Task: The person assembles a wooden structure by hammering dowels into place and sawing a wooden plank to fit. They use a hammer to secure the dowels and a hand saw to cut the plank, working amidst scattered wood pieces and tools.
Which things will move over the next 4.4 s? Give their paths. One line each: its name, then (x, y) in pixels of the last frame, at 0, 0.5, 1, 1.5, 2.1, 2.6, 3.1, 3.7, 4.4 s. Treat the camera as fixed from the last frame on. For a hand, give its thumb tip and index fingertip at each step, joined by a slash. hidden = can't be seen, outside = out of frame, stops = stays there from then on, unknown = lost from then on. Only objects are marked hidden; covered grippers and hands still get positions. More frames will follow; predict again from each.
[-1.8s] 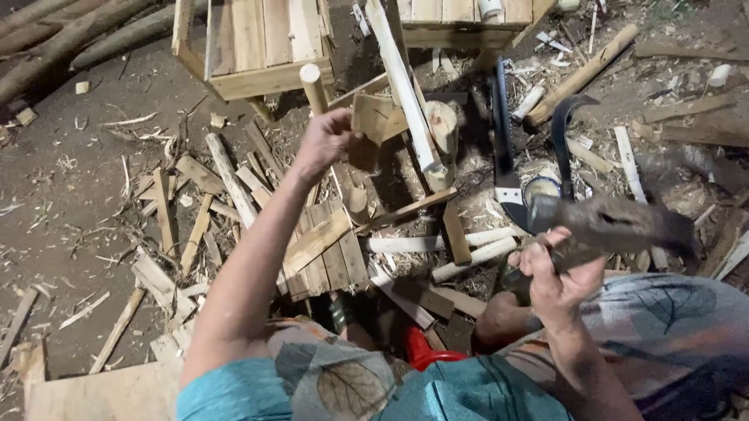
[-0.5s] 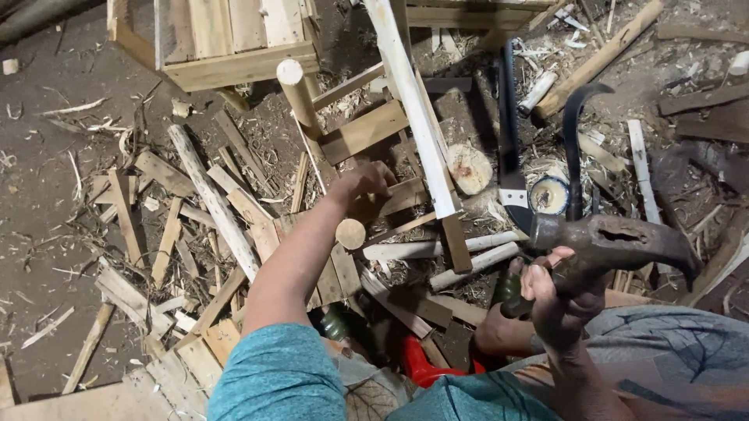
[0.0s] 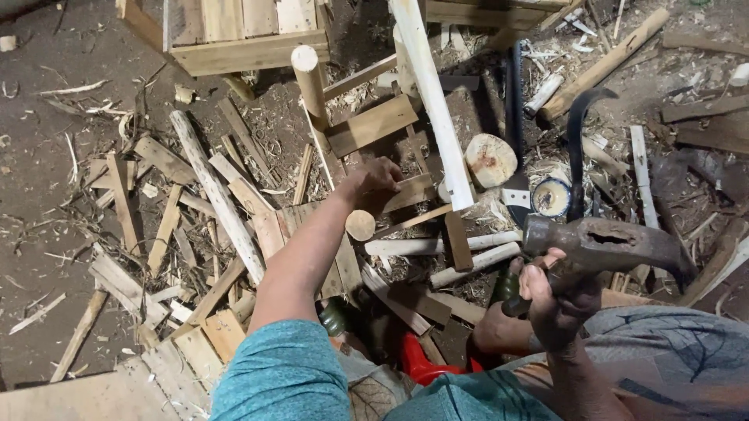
claw hammer: (573, 263) (552, 267) (499, 263) (471, 280) (436, 248) (419, 225) (413, 223) (428, 242) (488, 302)
short seat slat with nail: (406, 193) (400, 191) (388, 205) stops
left hand: (397, 191)/(406, 186) (401, 191)/(401, 183) (315, 194)/(307, 195) (405, 226)/(406, 220) (404, 199)/(410, 207) (407, 205)/(403, 202) (418, 198)/(404, 193) (407, 193)/(402, 201) (404, 255)/(399, 246)
right hand: (536, 272)/(554, 255) (525, 268)/(546, 252) (467, 266)/(487, 245) (453, 282)/(472, 256) (445, 261)/(443, 231) (433, 238)/(427, 210) (424, 238)/(420, 209) (444, 250)/(437, 221) (456, 303)/(454, 285)

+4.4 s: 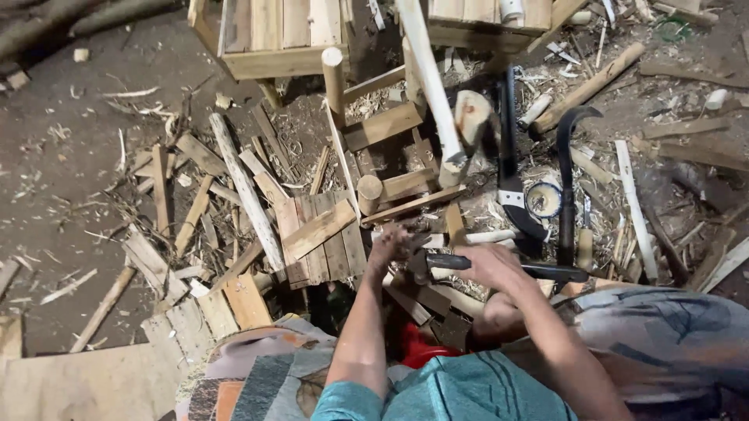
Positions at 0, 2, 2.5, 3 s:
claw hammer: (486, 265) (470, 269) stops
left hand: (410, 242)/(405, 237) (354, 211)/(351, 192) (339, 207)/(333, 173) (346, 209)/(337, 174)

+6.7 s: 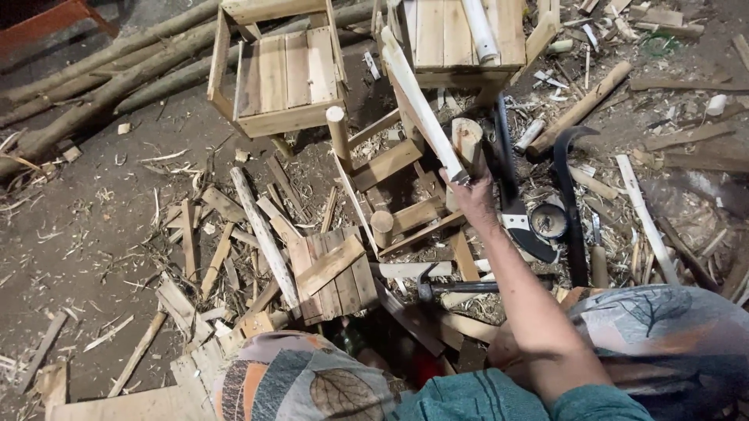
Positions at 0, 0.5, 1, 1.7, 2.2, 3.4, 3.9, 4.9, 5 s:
wooden chair frame: (410, 166) (407, 157) (399, 152) (410, 125) (417, 110) (410, 114) stops
short seat slat with nail: (418, 214) (418, 214) (418, 214) (418, 167) (437, 145) (430, 148) stops
right hand: (435, 172)/(452, 149) (437, 162)/(455, 142) (432, 154)/(462, 144) (451, 101)/(475, 84) (470, 74)/(488, 70) (467, 62)/(470, 48) (459, 67)/(489, 65) (459, 166)/(451, 167) (452, 166)/(452, 167)

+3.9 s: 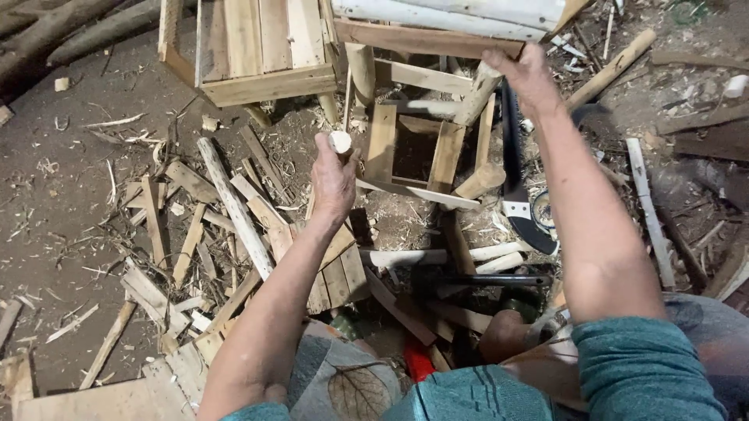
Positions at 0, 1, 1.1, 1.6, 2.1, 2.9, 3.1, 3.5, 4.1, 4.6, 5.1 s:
wooden chair frame: (424, 111) (422, 117) (421, 121) (416, 135) stops
light tan short plank: (337, 246) (337, 246) (337, 246) (337, 246) (337, 246) (337, 246) (337, 246) (337, 246) (337, 246) (311, 259) (342, 253)
brown short plank: (458, 246) (458, 246) (458, 246) (458, 246) (458, 246) (456, 249) (454, 247) (455, 252) (436, 281) (419, 288) (419, 288)
left hand: (356, 150)/(337, 141) (354, 156)/(335, 149) (354, 154)/(336, 148) (261, 208)/(234, 180) (225, 263)/(198, 233) (244, 246)/(222, 217) (244, 247)/(221, 219) (242, 246)/(220, 218) (236, 243)/(212, 218) (202, 251)/(158, 220) (206, 252)/(164, 221)
right hand: (492, 57)/(523, 45) (474, 163)/(464, 162) (468, 165)/(467, 164) (462, 242)/(476, 238) (453, 285)/(477, 282) (458, 264)/(469, 248) (455, 264)/(468, 250) (455, 251)/(461, 247) (446, 263)/(449, 250) (344, 250)/(334, 233) (364, 253)/(361, 250)

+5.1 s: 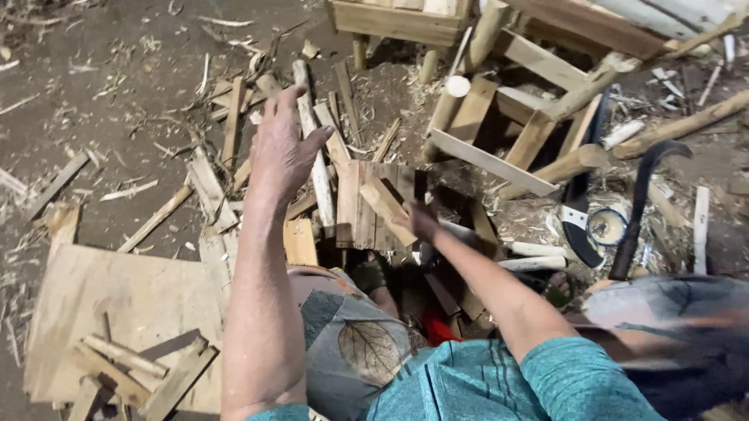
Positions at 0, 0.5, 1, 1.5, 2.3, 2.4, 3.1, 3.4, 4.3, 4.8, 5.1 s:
light tan short plank: (389, 210) (456, 204) (517, 87) (510, 121) (497, 126) (499, 132) stops
left hand: (328, 131)/(304, 90) (354, 129)/(332, 88) (381, 134)/(362, 88) (381, 136)/(360, 89) (383, 139)/(364, 96) (380, 136)/(362, 92) (363, 132)/(344, 86) (356, 133)/(337, 87) (355, 133)/(334, 87) (394, 139)/(378, 92) (406, 135)/(393, 88)
right hand: (406, 219)/(403, 216) (452, 211)/(452, 207) (520, 111)/(525, 93) (513, 134)/(517, 128) (506, 122)/(510, 127) (513, 107)/(510, 101) (388, 227)/(403, 208) (417, 217)/(415, 214) (414, 221)/(416, 211) (433, 239)/(437, 240) (485, 259)/(481, 263)

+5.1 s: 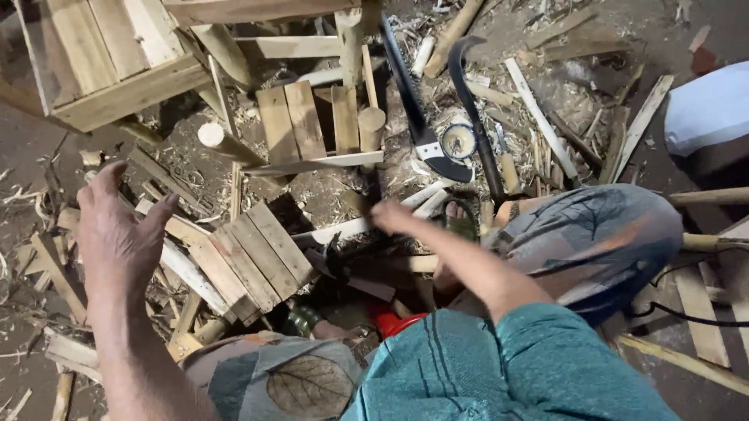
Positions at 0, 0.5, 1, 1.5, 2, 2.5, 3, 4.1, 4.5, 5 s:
brown short plank: (360, 206) (360, 206) (360, 206) (360, 206) (367, 217) (332, 170) (361, 231) (382, 211) stops
short white wood slat: (424, 195) (420, 200) (414, 195) (427, 197) (438, 199) stops
long white wood strip: (541, 118) (541, 118) (541, 118) (541, 118) (541, 118) (541, 118) (541, 118) (541, 118) (542, 84) (557, 132)
left hand: (174, 201)/(121, 168) (180, 196)/(126, 165) (170, 204)/(122, 175) (167, 205)/(119, 176) (167, 207)/(115, 179) (178, 208)/(128, 176) (174, 215)/(129, 184) (226, 173)/(182, 139) (230, 185)/(191, 151) (226, 194)/(189, 156)
right hand: (386, 220)/(385, 225) (404, 197)/(406, 184) (397, 177)/(392, 163) (386, 197)/(388, 176) (372, 214)/(373, 209) (356, 163)/(334, 172) (382, 240)/(373, 219) (503, 128)/(510, 116) (510, 124)/(519, 111) (556, 109)/(550, 106)

